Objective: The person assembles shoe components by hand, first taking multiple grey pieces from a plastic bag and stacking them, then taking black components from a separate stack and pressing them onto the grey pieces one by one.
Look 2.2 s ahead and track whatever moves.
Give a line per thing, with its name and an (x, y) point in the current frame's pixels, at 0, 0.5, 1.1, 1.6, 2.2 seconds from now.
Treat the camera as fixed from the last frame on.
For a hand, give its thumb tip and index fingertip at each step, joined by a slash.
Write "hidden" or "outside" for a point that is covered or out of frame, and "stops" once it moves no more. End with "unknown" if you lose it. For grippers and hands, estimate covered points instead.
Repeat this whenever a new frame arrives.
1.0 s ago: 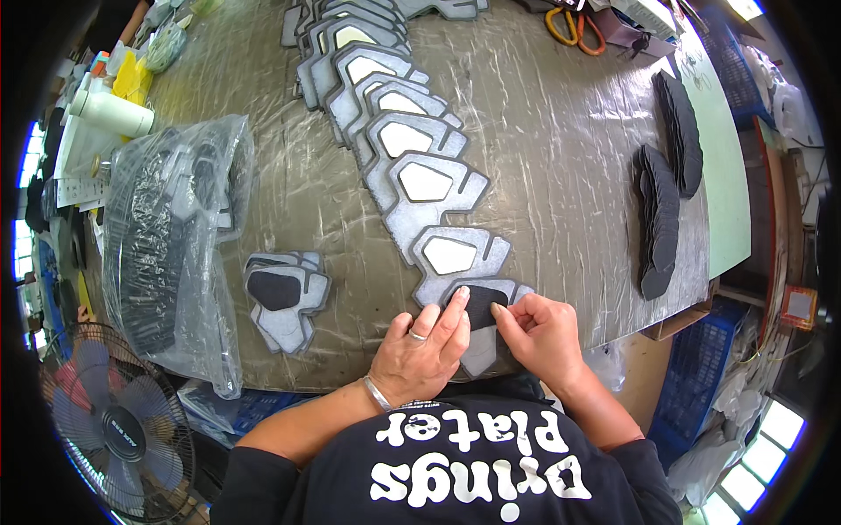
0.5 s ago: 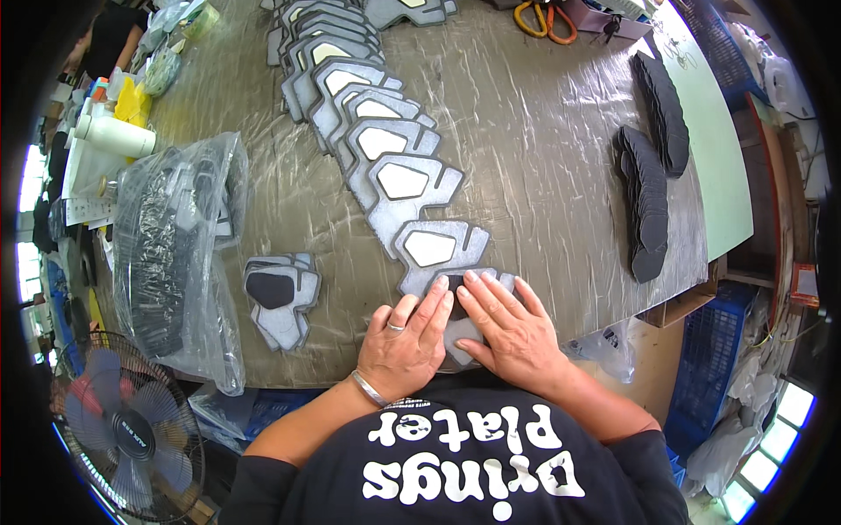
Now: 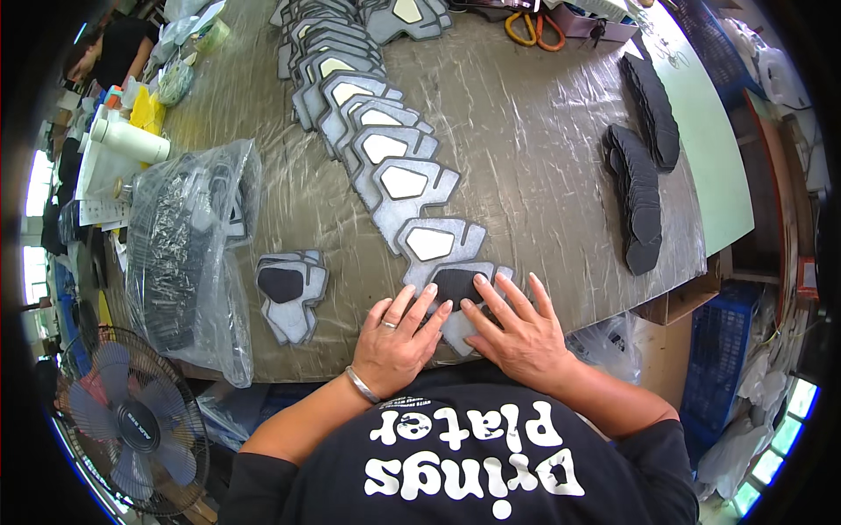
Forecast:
black pentagonal patch: (455, 285) (465, 291) (270, 298) stops
grey shoe piece with dark edging: (460, 312) (467, 313) (286, 305) (287, 313) (287, 313)
black pentagonal patch: hidden hidden (632, 249) (699, 230) (449, 301)
left hand: (431, 333)/(445, 302) (436, 328)/(443, 297) (267, 300)/(243, 274) (394, 300)/(390, 268) (431, 301)/(435, 304)
right hand: (474, 339)/(470, 305) (486, 301)/(502, 269) (632, 231)/(640, 225) (702, 245)/(696, 242) (453, 329)/(454, 281)

